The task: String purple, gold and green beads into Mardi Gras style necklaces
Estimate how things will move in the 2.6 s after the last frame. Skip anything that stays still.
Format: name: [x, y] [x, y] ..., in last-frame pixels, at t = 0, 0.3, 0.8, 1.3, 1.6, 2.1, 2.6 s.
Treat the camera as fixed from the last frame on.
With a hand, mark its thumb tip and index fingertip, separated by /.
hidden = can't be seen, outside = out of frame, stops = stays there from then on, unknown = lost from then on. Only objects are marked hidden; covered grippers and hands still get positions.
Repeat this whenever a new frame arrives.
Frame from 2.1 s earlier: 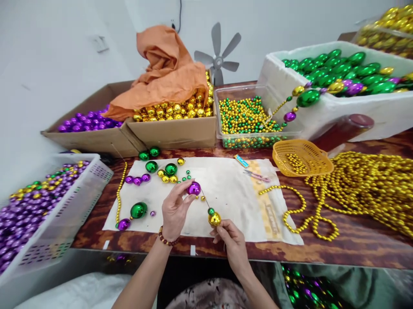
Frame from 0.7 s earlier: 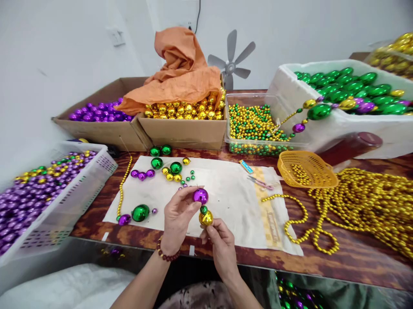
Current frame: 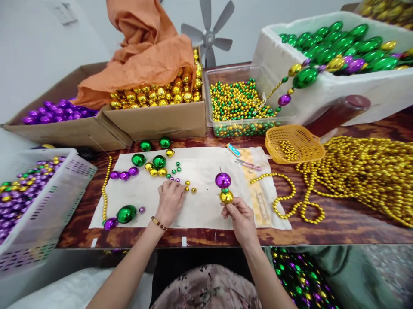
long beading needle with thread: [225, 190] [213, 195] [201, 201] [201, 199] [200, 198] [222, 187] [247, 185]
medium purple bead: [223, 180] [211, 188] [194, 197] [193, 196] [191, 194] [213, 200] [216, 206]
medium gold bead: [226, 197] [219, 204] [207, 214] [208, 211] [205, 211] [202, 223] [199, 221]
small green bead: [225, 190] [214, 197] [203, 203] [203, 202] [201, 199] [207, 206] hidden
small gold bead: hidden hidden [178, 184] [180, 183] [185, 186] [219, 190] [225, 200]
left hand: [182, 190]/[186, 188] [187, 189]/[190, 187] [181, 181]/[183, 178] [181, 180]/[184, 175] [188, 181]/[188, 178] [220, 184]/[222, 179] [229, 193]/[231, 197]
right hand: [228, 203]/[226, 204] [221, 209]/[219, 212] [216, 216]/[215, 221] [218, 215]/[217, 222] [213, 215]/[212, 219] [226, 192]/[223, 191] [254, 178]/[252, 181]

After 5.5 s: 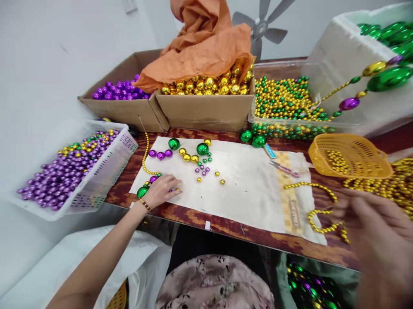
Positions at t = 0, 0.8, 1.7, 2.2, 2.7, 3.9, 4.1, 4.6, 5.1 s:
long beading needle with thread: hidden [258, 189] [261, 178] [248, 186] [224, 196] [228, 202] [229, 202] [225, 199] [226, 203]
large green bead: [174, 143] [194, 152] [234, 188] [229, 180] [213, 163] [229, 180] [229, 181] [222, 175] [223, 178]
left hand: [179, 188]/[181, 182] [196, 156]/[192, 143] [240, 197]/[234, 175] [226, 187]/[226, 172] [206, 166]/[204, 151] [224, 189]/[222, 170] [224, 190]/[222, 171] [217, 181]/[213, 164] [217, 183]/[214, 165]

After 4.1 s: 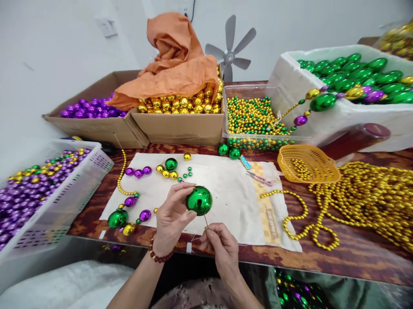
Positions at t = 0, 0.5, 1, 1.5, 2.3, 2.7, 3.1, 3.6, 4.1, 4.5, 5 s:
long beading needle with thread: [206, 221] [202, 218] [204, 221] [203, 223] [198, 221] [201, 226] [202, 225] [199, 220] [204, 212] [219, 194] [212, 201]
large green bead: [199, 201] [194, 194] [195, 198] [194, 202] [186, 192] [193, 205] [191, 202] [188, 196] [202, 201] [222, 208] [216, 210]
left hand: [194, 211]/[192, 191] [189, 201]/[184, 184] [189, 204]/[185, 185] [188, 211]/[185, 189] [179, 196]/[178, 179] [189, 217]/[185, 193] [186, 211]/[181, 191] [184, 201]/[182, 186] [201, 207]/[198, 191] [194, 202]/[196, 193] [180, 197]/[181, 195]
right hand: [209, 229]/[205, 234] [207, 232]/[202, 236] [207, 236]/[202, 238] [207, 235]/[202, 239] [204, 243]/[199, 244] [205, 237]/[199, 240] [208, 238]/[202, 241] [205, 233]/[200, 237] [208, 223]/[205, 218] [223, 222]/[223, 225] [222, 223]/[221, 229]

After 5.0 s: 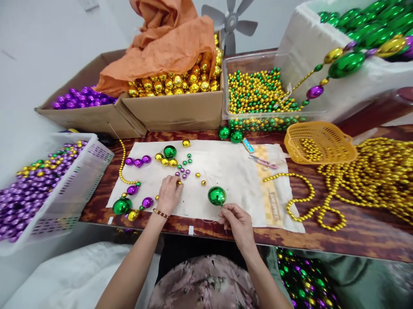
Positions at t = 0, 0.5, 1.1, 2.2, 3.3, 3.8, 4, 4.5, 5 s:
long beading needle with thread: [213, 187] [211, 187] [205, 193] [213, 179] [280, 183] [269, 183] [265, 183] [256, 182] [244, 185]
large green bead: [217, 196] [216, 196] [210, 202] [212, 196] [175, 201] [167, 199] [164, 198] [157, 196] [157, 196]
small purple bead: hidden hidden [185, 172] [214, 182] hidden hidden hidden [176, 197] [176, 197]
left hand: [181, 184]/[182, 183] [186, 178]/[185, 175] [184, 171]/[186, 169] [214, 178]/[214, 179] [193, 195]/[193, 198] [177, 197]/[176, 196] [178, 199]/[176, 198] [160, 166]/[160, 160] [167, 166]/[165, 160]
right hand: [222, 208]/[222, 213] [222, 208]/[221, 214] [219, 213]/[219, 221] [211, 207]/[212, 214] [269, 189]/[270, 184] unknown

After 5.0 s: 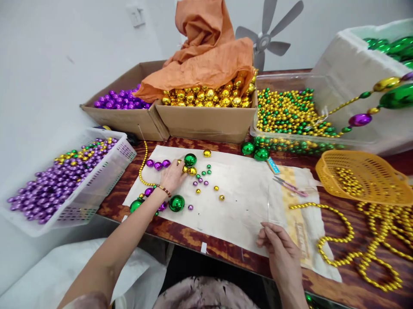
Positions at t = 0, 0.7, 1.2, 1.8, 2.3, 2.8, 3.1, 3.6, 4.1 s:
long beading needle with thread: [268, 209] [236, 206] [230, 216] [221, 212] [223, 215] [226, 210] [237, 218] [247, 201] [241, 204]
medium gold bead: [181, 163] [219, 186] [221, 189] [217, 186] [220, 191] [230, 205] [237, 211] [247, 213] [243, 215]
left hand: [185, 173]/[183, 166] [219, 190]/[221, 174] [222, 195]/[220, 181] [216, 187]/[215, 175] [219, 193]/[218, 180] [228, 209]/[227, 194] [237, 214]/[235, 202] [203, 181]/[204, 181] [207, 181]/[206, 183]
right hand: [266, 228]/[263, 225] [241, 230]/[235, 226] [237, 238]/[229, 236] [230, 237]/[223, 235] [228, 236]/[222, 234] [228, 228]/[221, 225] [238, 228]/[231, 225] [247, 227]/[242, 226] [245, 228]/[239, 229]

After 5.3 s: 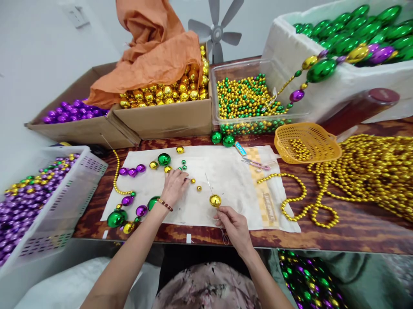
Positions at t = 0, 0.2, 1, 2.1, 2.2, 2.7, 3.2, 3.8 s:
long beading needle with thread: [212, 191] [212, 191] [202, 195] [203, 194] [204, 194] [206, 192] [207, 192] [204, 194]
medium gold bead: [215, 201] [215, 200] [209, 207] [210, 205] [211, 204] [213, 204] [213, 202] [212, 206]
small green bead: hidden hidden [189, 176] [205, 196] [206, 197] [208, 196] [208, 194] [206, 197]
medium purple bead: [141, 168] [141, 168] [141, 168] [141, 168] [141, 168] [140, 169] [155, 173] [182, 179]
left hand: [188, 178]/[189, 177] [187, 169]/[186, 167] [189, 175]/[191, 172] [191, 180]/[192, 179] [167, 170]/[170, 167] [141, 169]/[140, 164] unknown
right hand: [219, 211]/[215, 214] [219, 211]/[216, 213] [217, 219]/[212, 220] [215, 212]/[215, 216] stops

